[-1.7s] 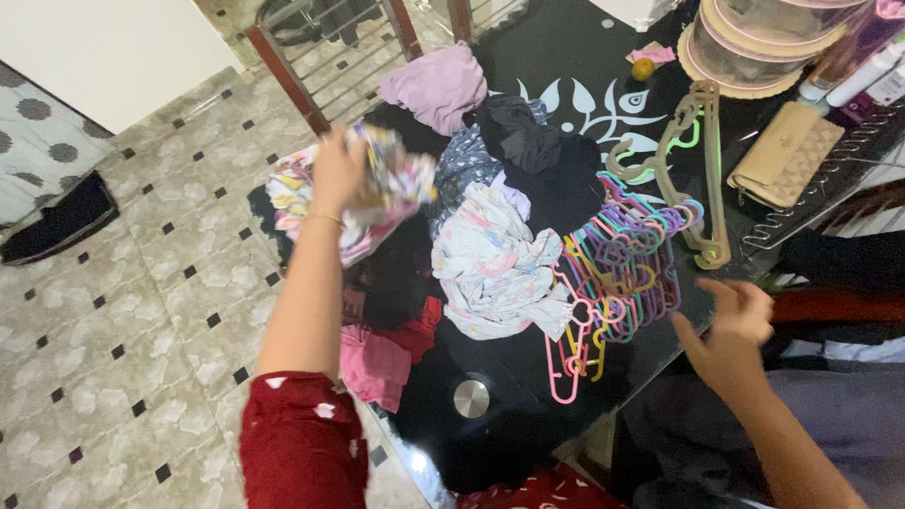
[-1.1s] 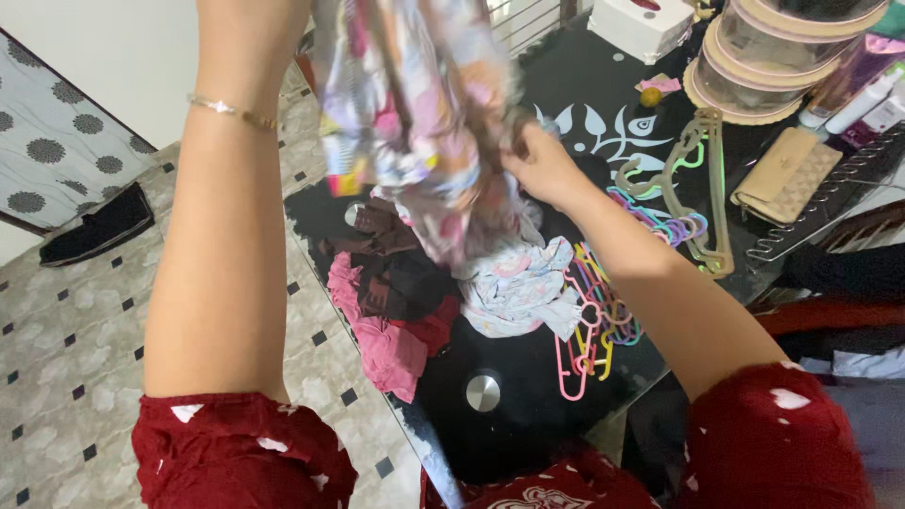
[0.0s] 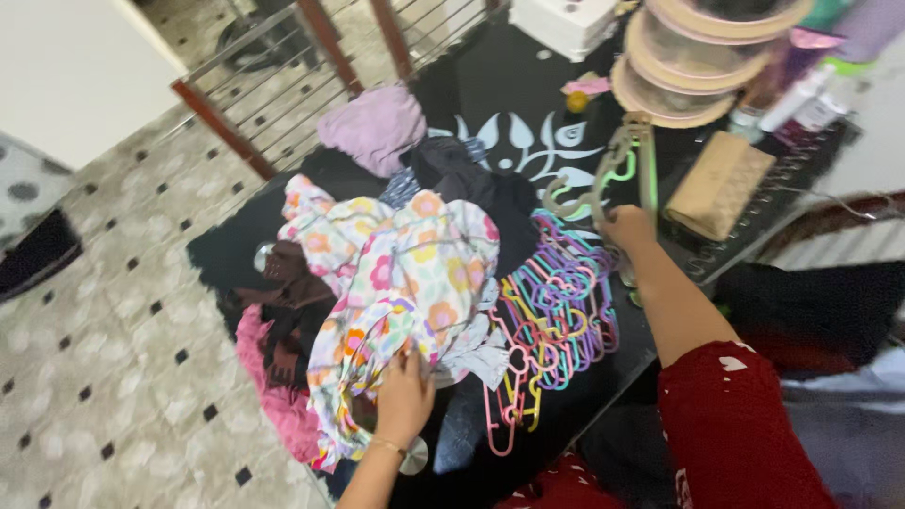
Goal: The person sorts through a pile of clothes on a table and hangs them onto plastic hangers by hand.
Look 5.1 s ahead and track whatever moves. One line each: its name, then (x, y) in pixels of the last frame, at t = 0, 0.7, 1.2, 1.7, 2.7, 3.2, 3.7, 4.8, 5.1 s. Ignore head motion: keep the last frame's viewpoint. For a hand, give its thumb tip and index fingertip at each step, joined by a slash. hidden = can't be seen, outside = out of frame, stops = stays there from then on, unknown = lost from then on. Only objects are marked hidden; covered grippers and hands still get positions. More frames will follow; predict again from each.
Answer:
white garment with colorful flowers: (403, 283) (412, 279) (405, 204) (413, 233) (412, 208) (446, 254) (372, 251) (461, 156) (534, 184)
beige plastic hanger: (625, 191) (681, 144) (625, 275) (466, 355) (426, 308) (415, 275) (387, 321) (464, 161) hidden
left hand: (431, 378)/(416, 351) (476, 363)/(477, 320) (359, 112)/(349, 133) (456, 232)/(421, 220) (459, 388)/(447, 351) (445, 450)/(426, 422) (62, 202)/(89, 211) (335, 280)/(276, 233) (437, 271)/(368, 217)
right hand: (601, 224)/(608, 215) (685, 199)/(690, 209) (674, 325)/(664, 297) (473, 306)/(465, 276) (479, 199)/(461, 179) (434, 199)/(429, 175) (450, 263)/(439, 249) (553, 252)/(558, 202) (671, 324)/(672, 254)

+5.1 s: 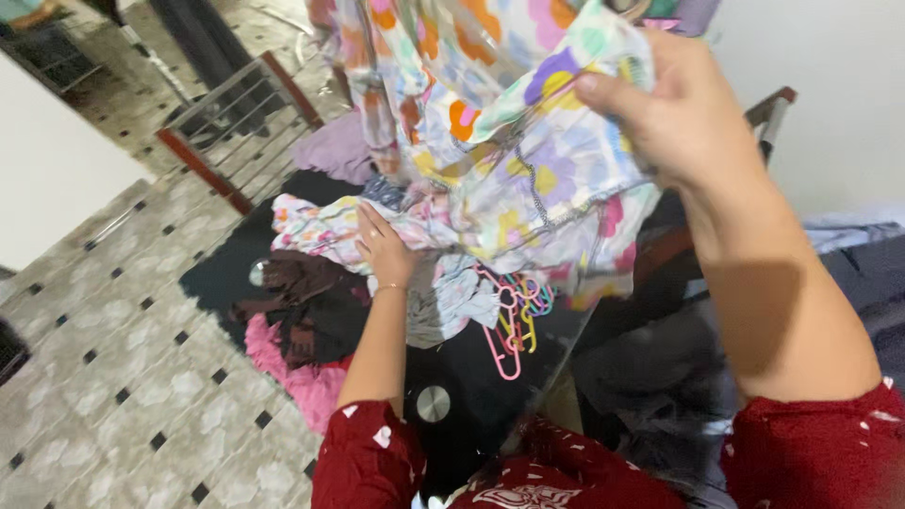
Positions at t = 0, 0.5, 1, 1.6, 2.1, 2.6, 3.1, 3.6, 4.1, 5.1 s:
white garment with colorful flowers: (488, 156) (497, 125) (748, 249) outside (872, 319) (750, 339) stops
blue top with white leaf print: (382, 191) (382, 191) (382, 191) (382, 191) (382, 191) (382, 191) (382, 191) (382, 191) (380, 210) (328, 79)
beige plastic hanger: (563, 165) (563, 165) (563, 165) (563, 165) (563, 165) (563, 165) (563, 165) (563, 165) (555, 175) (555, 107)
left hand: (424, 246)/(362, 204) (224, 107)/(228, 109) unknown
right hand: (584, 87)/(576, 60) (835, 71)/(844, 73) outside outside outside (853, 373)/(847, 344) (531, 389)/(522, 368) (479, 313)/(473, 304) (546, 193)/(552, 185) (554, 130)/(565, 137)

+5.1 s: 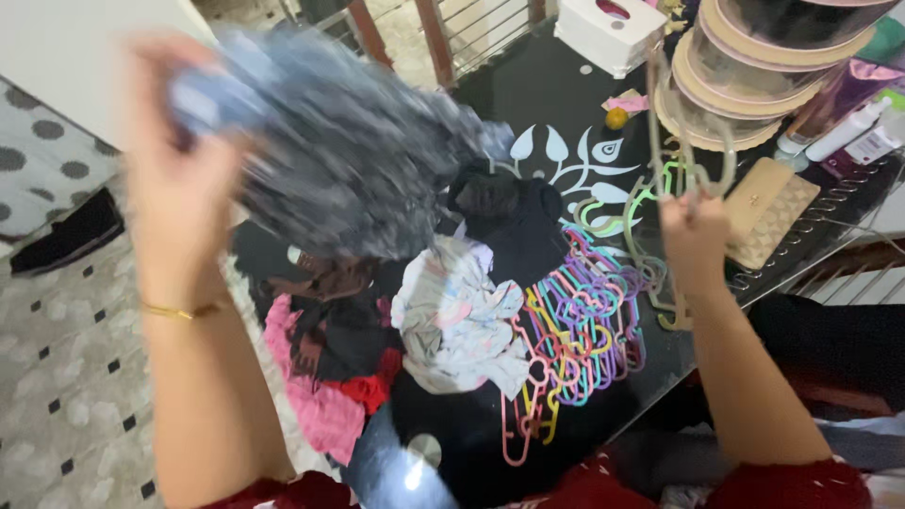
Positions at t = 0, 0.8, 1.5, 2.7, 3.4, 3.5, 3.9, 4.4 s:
blue top with white leaf print: (332, 148) (428, 338) (447, 339) (418, 351) (389, 346) (387, 350) (365, 371) outside
beige plastic hanger: (679, 177) (461, 239) (463, 227) (537, 421) (434, 392) (421, 384) (400, 363) (353, 454)
left hand: (249, 149)/(213, 92) (440, 410)/(414, 393) (457, 353)/(457, 351) (400, 276)/(401, 277) (444, 410)/(418, 365) (453, 440)/(426, 386) (467, 502)/(452, 464) outside
right hand: (667, 199)/(679, 210) (465, 292)/(482, 264) (484, 284)/(504, 272) (584, 417)/(574, 390) (465, 323)/(463, 303) (442, 301)/(441, 283) (408, 262)/(417, 257) (391, 379)/(392, 372)

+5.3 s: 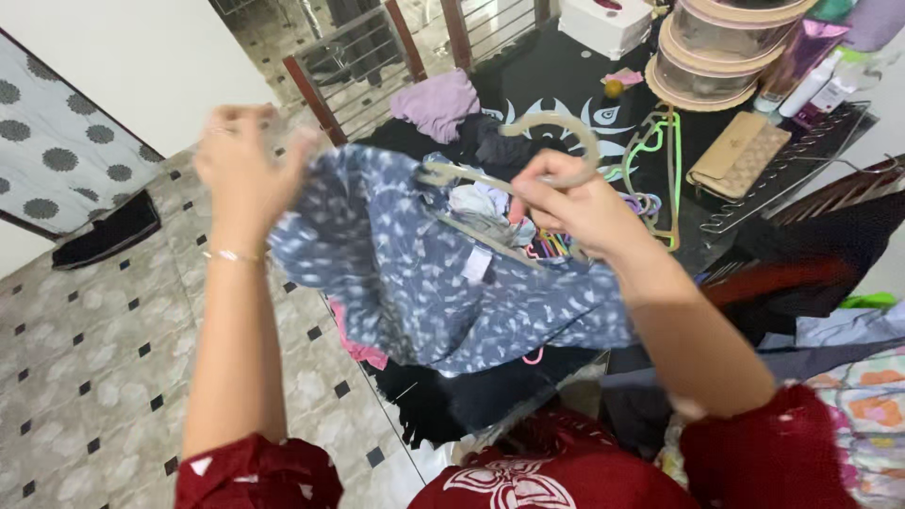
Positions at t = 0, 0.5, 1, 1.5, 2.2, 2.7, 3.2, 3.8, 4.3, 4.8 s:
blue top with white leaf print: (445, 276) (464, 291) (537, 204) (604, 189) outside outside (848, 435) stops
beige plastic hanger: (495, 198) (468, 187) (571, 101) outside outside outside hidden hidden hidden hidden
pale blue pastel-print garment: (484, 215) (484, 215) (484, 215) (484, 215) (484, 215) (484, 215) (484, 215) (450, 230) (446, 256) (445, 228)
black and charcoal garment: (502, 146) (502, 146) (502, 146) (502, 146) (502, 146) (502, 146) (502, 146) (502, 146) (502, 146) (528, 133)
left hand: (311, 132)/(275, 117) (402, 159)/(361, 149) (471, 338)/(404, 302) (325, 239)/(300, 240) (832, 461)/(773, 363) (758, 500)/(736, 436) (589, 392)/(579, 361) (452, 323)/(439, 307) (432, 318)/(437, 314) (409, 287)/(410, 283)
right hand: (523, 187)/(525, 193) (551, 250)/(556, 204) (680, 157)/(690, 131) outside outside outside outside (475, 259)/(480, 224) (478, 261)/(474, 241) (582, 131)/(587, 134)

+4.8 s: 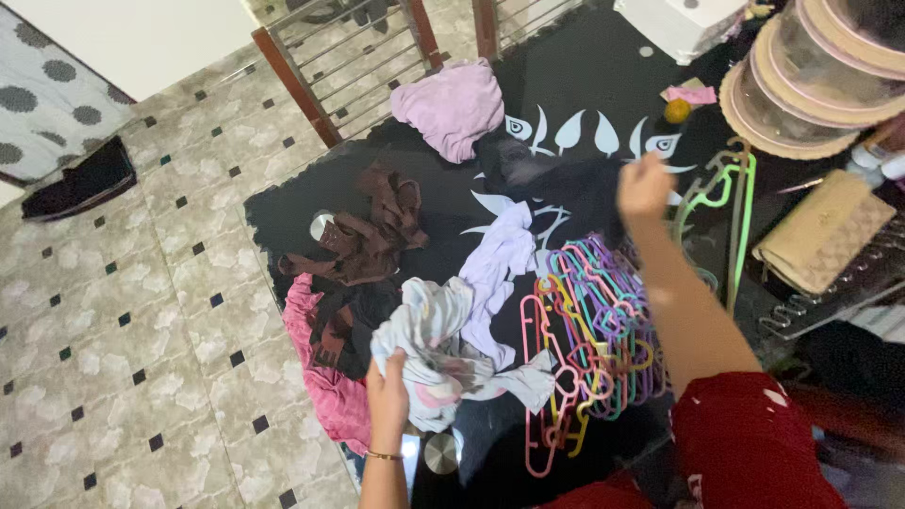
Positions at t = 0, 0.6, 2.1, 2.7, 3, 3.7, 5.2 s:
lilac T-shirt with dark sleeves: (450, 107) (450, 107) (426, 310) (410, 339) (419, 303) (411, 305) (420, 304)
beige plastic hanger: (714, 226) (714, 226) (714, 226) (714, 226) (714, 226) (692, 242) (778, 323)
pale blue pastel-print garment: (441, 353) (472, 304) (415, 263) stops
black and charcoal garment: (566, 181) (602, 182) stops
left hand: (399, 353)/(401, 340) (474, 316)/(454, 303) (286, 320)/(290, 314) (444, 426)/(438, 410) (492, 338)/(484, 315) (464, 267)/(447, 266) (363, 180)/(401, 187)
right hand: (634, 166)/(639, 170) (466, 171)/(459, 140) (509, 213)/(504, 193) (454, 361)/(447, 358) (434, 195)/(436, 183) (648, 267)/(661, 263) (739, 335)/(740, 328)

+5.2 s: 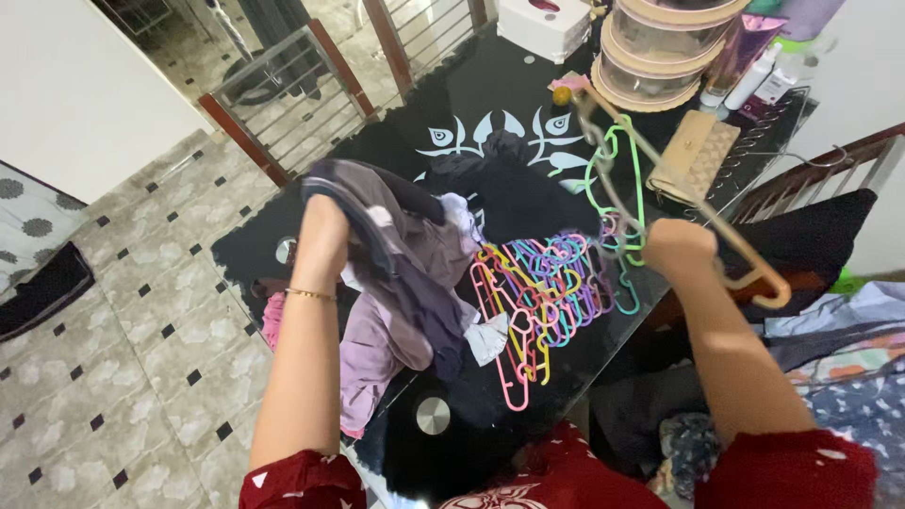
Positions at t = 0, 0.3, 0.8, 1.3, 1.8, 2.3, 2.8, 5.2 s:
lilac T-shirt with dark sleeves: (389, 276) (348, 266) (365, 305) (386, 290) (370, 261) (358, 265) (345, 215) outside
beige plastic hanger: (665, 205) (685, 243) (704, 267) (578, 223) (522, 165) (495, 255) (393, 240) outside
left hand: (314, 166)/(348, 172) (235, 165)/(281, 155) (321, 228)/(329, 229) (478, 255)/(463, 254) (345, 141)/(325, 154) (347, 147)/(336, 172) (393, 285)/(371, 290) (722, 495)/(692, 430)
right hand: (654, 237)/(655, 233) (638, 264)/(633, 255) (665, 294)/(668, 291) (556, 264)/(547, 239) (535, 204)/(526, 187) (554, 268)/(538, 258) (415, 168)/(400, 170) outside

